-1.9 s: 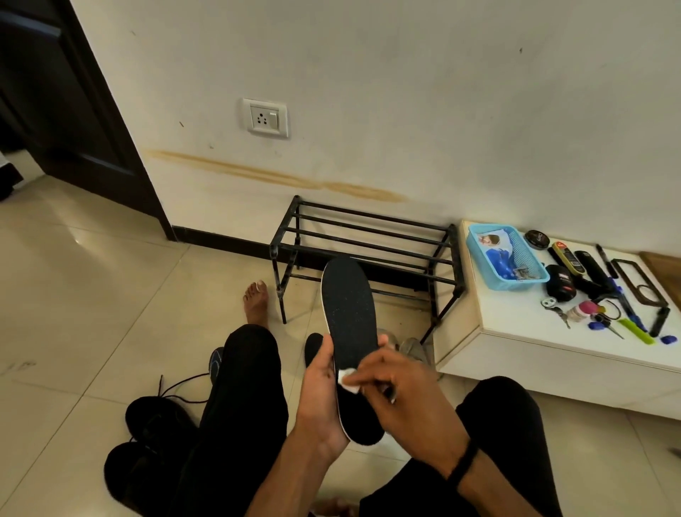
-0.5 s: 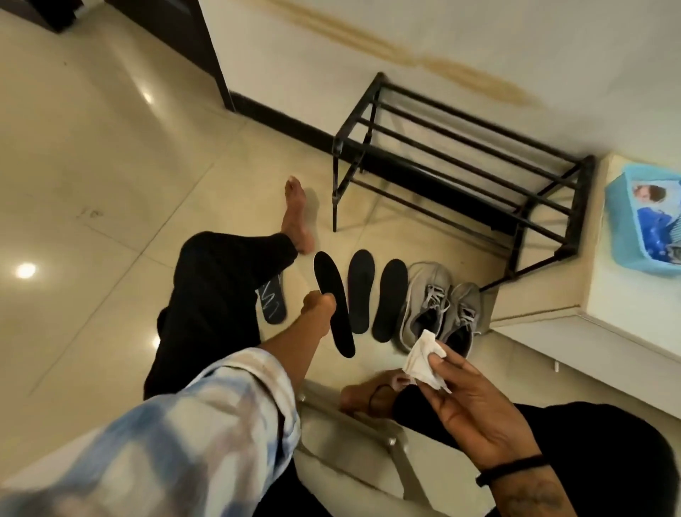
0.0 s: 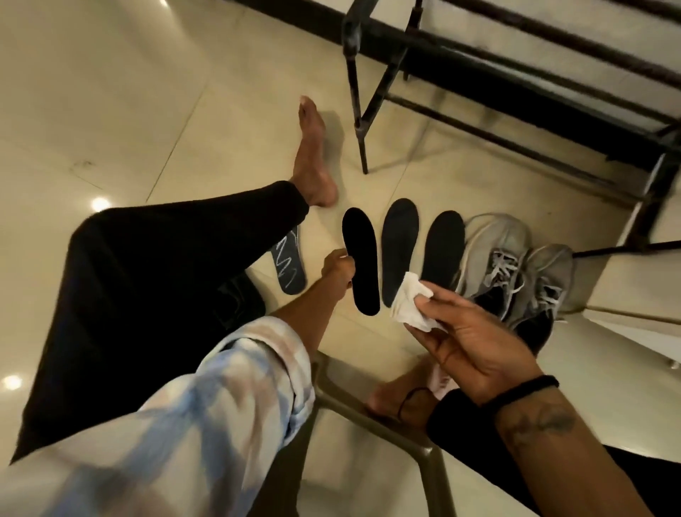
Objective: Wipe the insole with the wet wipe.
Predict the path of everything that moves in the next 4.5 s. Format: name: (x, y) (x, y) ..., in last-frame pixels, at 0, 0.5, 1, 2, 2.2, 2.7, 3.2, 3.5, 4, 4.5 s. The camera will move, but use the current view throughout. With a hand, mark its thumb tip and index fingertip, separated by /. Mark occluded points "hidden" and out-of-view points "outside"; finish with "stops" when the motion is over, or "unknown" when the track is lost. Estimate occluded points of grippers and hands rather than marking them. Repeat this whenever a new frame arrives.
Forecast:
white wet wipe: (413, 303) (391, 309) (397, 288) hidden hidden hidden outside outside outside outside
black insole with white squiggle: (287, 259) (303, 263) (314, 266) hidden hidden outside outside outside outside outside
right hand: (417, 301)/(409, 284) (396, 308)/(391, 297) (405, 285)/(397, 268) unknown

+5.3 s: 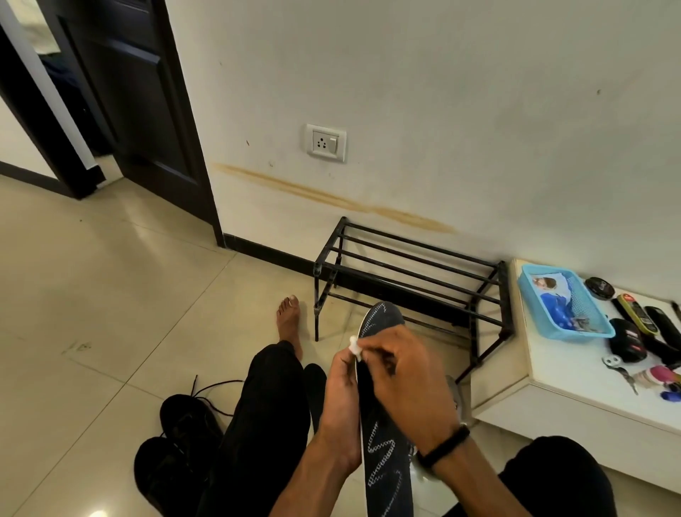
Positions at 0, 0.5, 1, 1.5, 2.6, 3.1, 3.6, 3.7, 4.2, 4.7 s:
white wet wipe: (355, 346) (356, 341) (360, 347) (374, 302) (353, 401) (347, 425) (348, 389) (349, 426) (385, 369) (410, 355)
black insole with white squiggle: (382, 418) (382, 417) (379, 422) (381, 416) (379, 370) (368, 356) (368, 353) (363, 356) (378, 361) (404, 375)
left hand: (360, 350)/(404, 364) (375, 336)/(407, 365) (368, 340)/(389, 351) (358, 342)/(404, 361) (356, 345)/(394, 363) (346, 345)/(387, 349) (346, 344)/(390, 350) (343, 343)/(385, 344) (358, 347)/(401, 350) (377, 361)/(419, 365)
right hand: (362, 351)/(355, 341) (362, 345)/(353, 335) (364, 357)/(358, 348) (384, 304)/(376, 297) (366, 406)/(352, 401) (362, 431)/(346, 424) (361, 394)/(347, 390) (365, 433)/(351, 427) (396, 374)/(385, 367) (420, 363)/(412, 353)

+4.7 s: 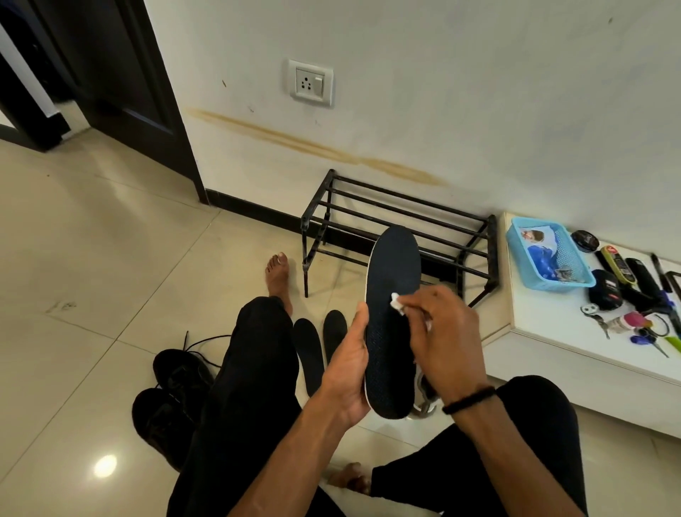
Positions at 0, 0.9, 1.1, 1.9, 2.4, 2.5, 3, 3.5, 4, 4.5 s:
white wet wipe: (397, 303) (390, 306) (360, 343) (411, 272) (406, 267) (417, 260) (397, 271) (372, 310) (379, 298) (364, 341)
black insole with white squiggle: (390, 322) (390, 352) (389, 355) (392, 363) (392, 363) (394, 365) (392, 370) (385, 363) (386, 362) (381, 351)
left hand: (364, 309)/(406, 312) (365, 315)/(401, 313) (351, 310)/(401, 317) (361, 305)/(412, 324) (365, 305)/(417, 324) (364, 307)/(417, 325) (367, 306)/(420, 326) (364, 311)/(408, 322) (372, 310)/(411, 326) (362, 306)/(400, 318)
right hand: (407, 310)/(399, 301) (390, 313)/(388, 309) (368, 356)/(359, 341) (416, 278)/(413, 269) (411, 272)/(409, 263) (423, 266)/(421, 258) (402, 273)/(395, 262) (382, 316)/(372, 309) (391, 300)/(380, 295) (369, 353)/(362, 340)

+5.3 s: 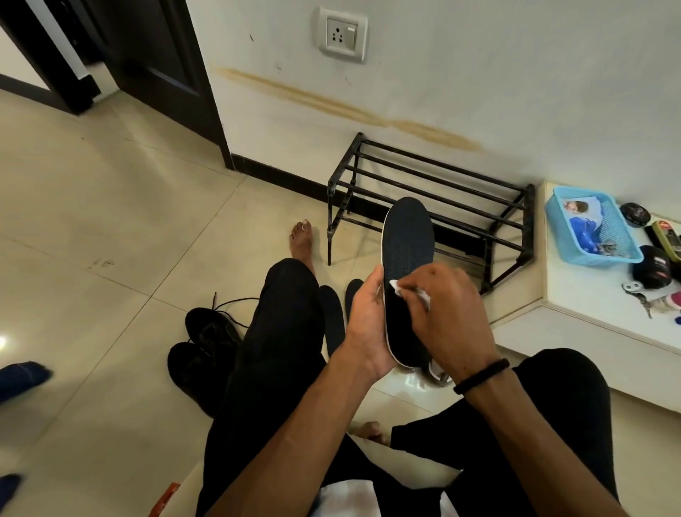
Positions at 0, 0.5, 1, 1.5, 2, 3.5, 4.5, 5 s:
white wet wipe: (396, 286) (381, 338) (420, 272) (391, 281) (383, 272) (399, 222) (419, 315) (420, 278)
black insole with white squiggle: (406, 282) (386, 278) (412, 281) (404, 287) (404, 306) (413, 316) (394, 306) (387, 301)
left hand: (383, 270)/(422, 275) (363, 260)/(406, 265) (388, 272)/(427, 274) (371, 267)/(417, 271) (379, 273)/(419, 277) (388, 263)/(443, 287) (371, 261)/(410, 268) (359, 266)/(401, 264)
right hand: (406, 292)/(399, 285) (400, 349)/(385, 340) (430, 274)/(422, 272) (393, 289)/(391, 281) (383, 275)/(380, 267) (410, 221)/(400, 217) (422, 318)/(418, 302) (427, 281)/(419, 261)

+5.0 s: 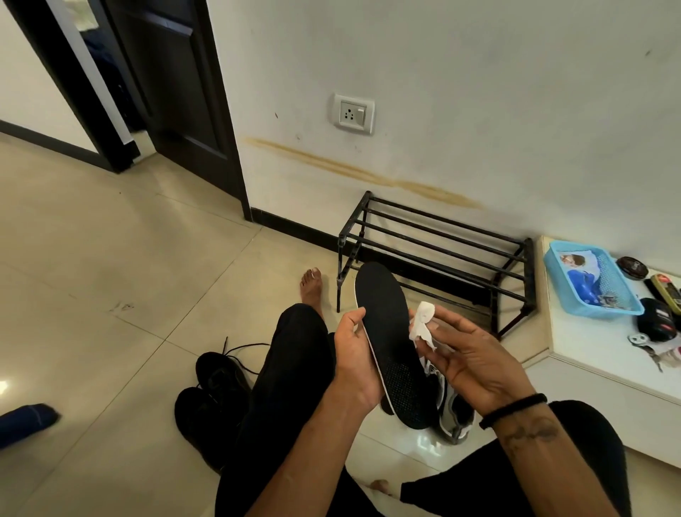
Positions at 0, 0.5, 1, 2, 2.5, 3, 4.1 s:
white wet wipe: (424, 324) (396, 298) (387, 401) (392, 330) (379, 338) (366, 338) (428, 330)
black insole with white squiggle: (394, 345) (394, 347) (384, 354) (352, 372) (330, 389) (317, 365) (317, 399)
left hand: (368, 312)/(406, 311) (369, 308)/(406, 310) (352, 314)/(394, 317) (353, 351)/(346, 356) (331, 366)/(320, 375) (308, 277)/(302, 272) (424, 318)/(422, 327)
right hand: (430, 327)/(423, 308) (410, 297)/(395, 286) (401, 401)/(384, 397) (405, 330)/(396, 324) (382, 346)/(377, 343) (372, 351)/(367, 348) (431, 335)/(428, 323)

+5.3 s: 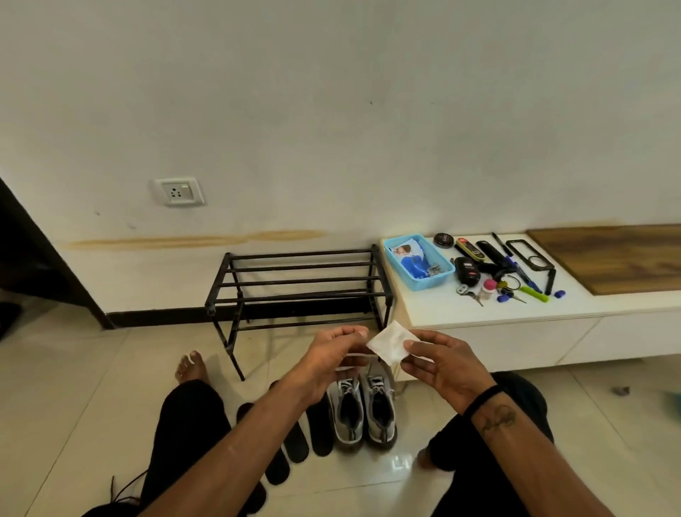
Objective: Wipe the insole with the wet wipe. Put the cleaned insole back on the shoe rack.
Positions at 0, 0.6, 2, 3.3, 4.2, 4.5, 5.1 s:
white wet wipe: (392, 343) (428, 300) (418, 302) stops
black insole: (295, 439) (295, 439) (295, 439) (284, 419) (291, 381) (312, 347) (326, 314)
black insole: (320, 424) (320, 424) (320, 424) (311, 403) (326, 382) (349, 341) (360, 309)
left hand: (367, 336)/(370, 334) (401, 291)/(402, 290) (286, 398)/(286, 399) (302, 442)/(278, 449) (291, 392)/(285, 392) (314, 365)/(306, 363) (326, 331)/(319, 327)
right hand: (405, 346)/(406, 336) (435, 302)/(439, 298) (340, 389)/(341, 387) (310, 427)/(312, 441) (327, 405)/(328, 401) (350, 371)/(351, 368) (361, 332)/(361, 331)

